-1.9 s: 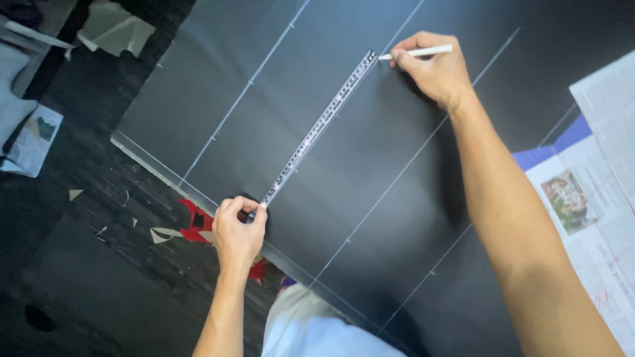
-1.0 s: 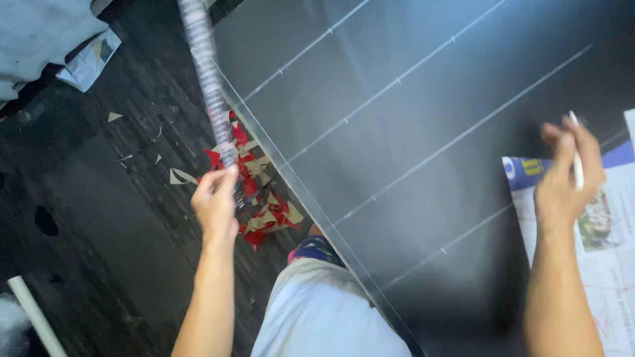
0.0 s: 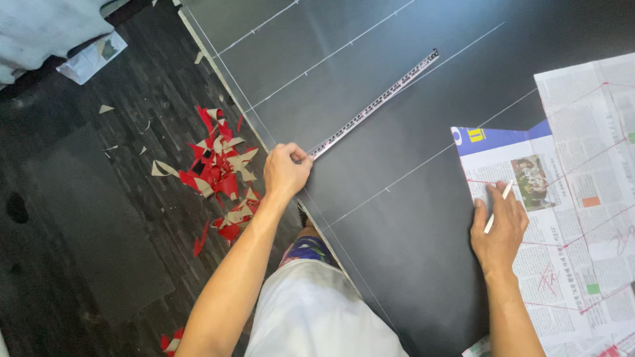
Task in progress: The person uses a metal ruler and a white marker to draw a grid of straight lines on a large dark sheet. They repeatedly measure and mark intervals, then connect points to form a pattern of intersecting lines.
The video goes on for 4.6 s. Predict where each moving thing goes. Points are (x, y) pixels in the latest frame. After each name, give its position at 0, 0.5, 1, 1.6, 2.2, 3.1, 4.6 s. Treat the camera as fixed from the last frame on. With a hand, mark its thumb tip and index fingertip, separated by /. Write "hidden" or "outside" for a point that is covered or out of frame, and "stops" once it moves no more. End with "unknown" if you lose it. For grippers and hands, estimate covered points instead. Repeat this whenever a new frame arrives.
tape measure: (365, 111) (368, 115) (369, 117) (372, 105) (369, 102) (353, 117) (354, 113)
left hand: (311, 157)/(303, 159) (311, 162)/(304, 165) (312, 162)/(305, 164) (310, 142)/(304, 144) (309, 146)/(301, 147) (293, 160)/(285, 162) (294, 156)/(284, 158)

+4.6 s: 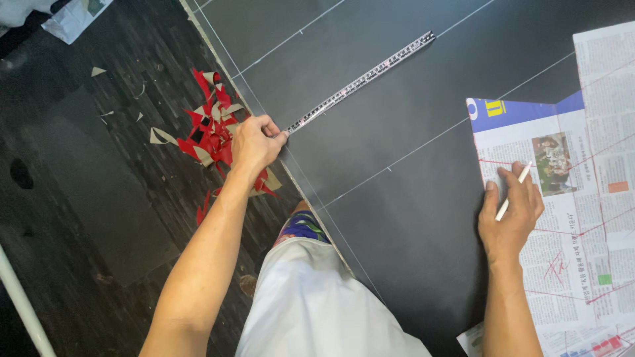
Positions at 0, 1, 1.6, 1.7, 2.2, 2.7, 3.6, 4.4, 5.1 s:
tape measure: (352, 87) (351, 93) (350, 92) (349, 91) (349, 93) (350, 93) (348, 96) (342, 117) (405, 142)
white marker pen: (513, 191) (413, 91) (410, 84) (411, 85) (409, 83) (477, 47) (477, 47) (498, 151) (585, 161)
newspaper pattern piece with blue corner: (558, 226) (558, 226) (558, 226) (558, 226) (558, 226) (558, 226) (558, 226) (554, 275) (583, 278)
left hand: (287, 135)/(276, 137) (282, 144)/(271, 144) (283, 145)/(272, 145) (282, 145)/(271, 145) (284, 147)/(273, 145) (283, 146)/(272, 146) (283, 148)/(272, 148) (279, 158)/(271, 157) (333, 187)/(322, 188)
right hand: (491, 187)/(500, 174) (398, 85)/(394, 79) (396, 81)/(392, 77) (397, 82)/(392, 78) (398, 83)/(394, 79) (460, 45)/(457, 38) (462, 44)/(455, 41) (479, 150)/(494, 125) (566, 159)/(586, 139)

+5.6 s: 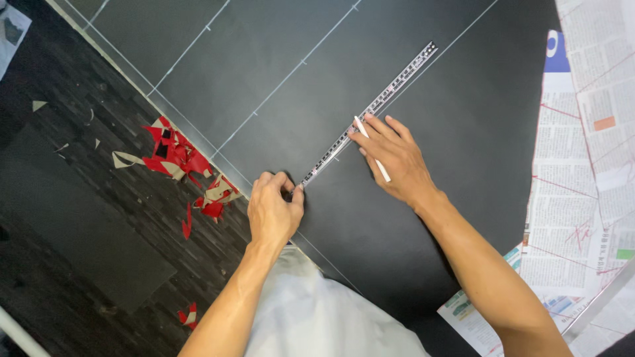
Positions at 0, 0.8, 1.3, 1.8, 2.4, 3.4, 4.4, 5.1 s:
tape measure: (357, 123) (360, 121) (367, 122) (367, 125) (366, 126) (351, 127) (360, 138) (363, 137)
white marker pen: (372, 149) (375, 151) (431, 121) (427, 119) (429, 116) (485, 70) (481, 79) (484, 76)
left hand: (302, 186)/(290, 191) (302, 189)/(291, 193) (306, 188)/(294, 192) (308, 188)/(296, 193) (310, 189)/(298, 194) (303, 192)/(291, 196) (306, 199)/(296, 203) (309, 200)/(298, 204)
right hand: (363, 149)/(351, 132) (366, 151)/(355, 133) (417, 118)/(411, 107) (410, 118)/(405, 112) (411, 115)/(405, 107) (465, 65)/(463, 54) (463, 74)/(463, 69) (460, 71)/(460, 69)

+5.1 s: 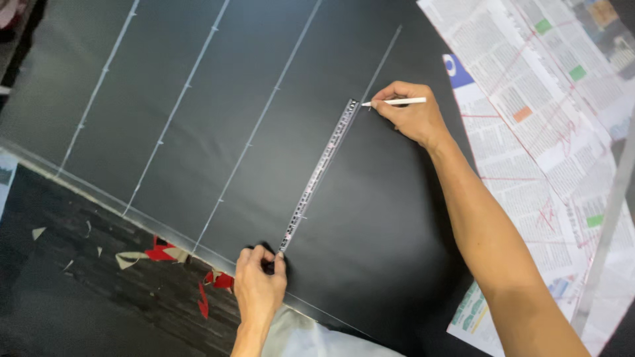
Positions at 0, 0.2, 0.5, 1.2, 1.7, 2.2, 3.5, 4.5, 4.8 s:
tape measure: (314, 181) (318, 180) (323, 186) (149, 85) (143, 89) (146, 91) (155, 92) stops
white marker pen: (395, 102) (398, 100) (406, 101) (318, 65) outside (206, 3) (193, 66) (196, 61) (197, 62)
left hand: (280, 255)/(270, 262) (284, 256)/(274, 262) (288, 260)/(279, 266) (113, 166)/(110, 160) (120, 172)/(116, 171) (121, 173)/(119, 169) (126, 174)/(124, 168) stops
right hand: (373, 104)/(374, 102) (378, 102)/(378, 101) (385, 100)/(385, 98) (289, 53)/(282, 46) (177, 1)/outside (183, 9)/outside (177, 70)/(173, 65) (180, 67)/(177, 62) (181, 65)/(176, 61)

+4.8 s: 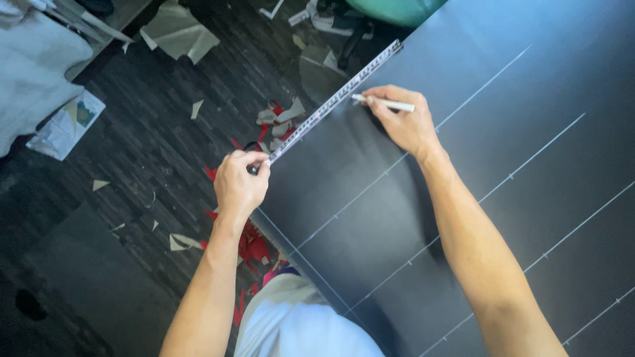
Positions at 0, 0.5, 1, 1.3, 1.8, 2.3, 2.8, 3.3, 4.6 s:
tape measure: (327, 107) (328, 109) (330, 107) (328, 108) (331, 110) (328, 112) (329, 116) (255, 86) (310, 171)
white marker pen: (384, 102) (385, 102) (382, 102) (436, 70) (442, 64) (439, 63) (454, 75) (518, 249) outside
left hand: (267, 163)/(266, 159) (269, 163)/(268, 157) (270, 162)/(268, 157) (269, 164)/(268, 158) (271, 162)/(270, 156) (270, 165)/(268, 158) (270, 166)/(268, 159) (247, 161)/(245, 153) (277, 199)/(275, 194)
right hand: (371, 100)/(365, 94) (371, 99)/(365, 93) (368, 101)/(367, 93) (420, 63)/(416, 58) (428, 56)/(422, 54) (428, 57)/(423, 56) (441, 60)/(432, 59) (518, 233)/(508, 218) outside

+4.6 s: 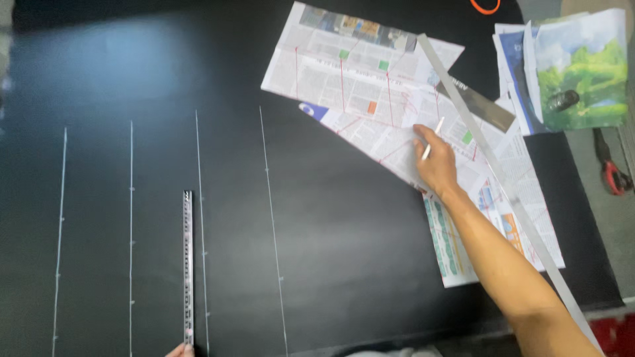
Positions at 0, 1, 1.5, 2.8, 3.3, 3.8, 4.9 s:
tape measure: (189, 273) (250, 257) (374, 242) (396, 182) stops
white marker pen: (433, 139) (437, 166) (611, 305) (371, 258) (302, 261) (308, 265) (310, 257)
long metal ruler: (514, 200) (514, 200) (515, 179) (277, 295) (232, 314) (227, 318) (228, 318)
left hand: (184, 320)/(180, 318) (249, 326)/(246, 323) (360, 263)/(344, 258) (213, 335)/(176, 337) (229, 315)/(179, 328) (236, 312)/(179, 327) (242, 310)/(182, 327)
right hand: (416, 143)/(415, 127) (424, 155)/(427, 138) (553, 293)/(573, 298) (353, 290)/(348, 274) (301, 288)/(291, 272) (305, 289)/(295, 276) (307, 290)/(300, 277)

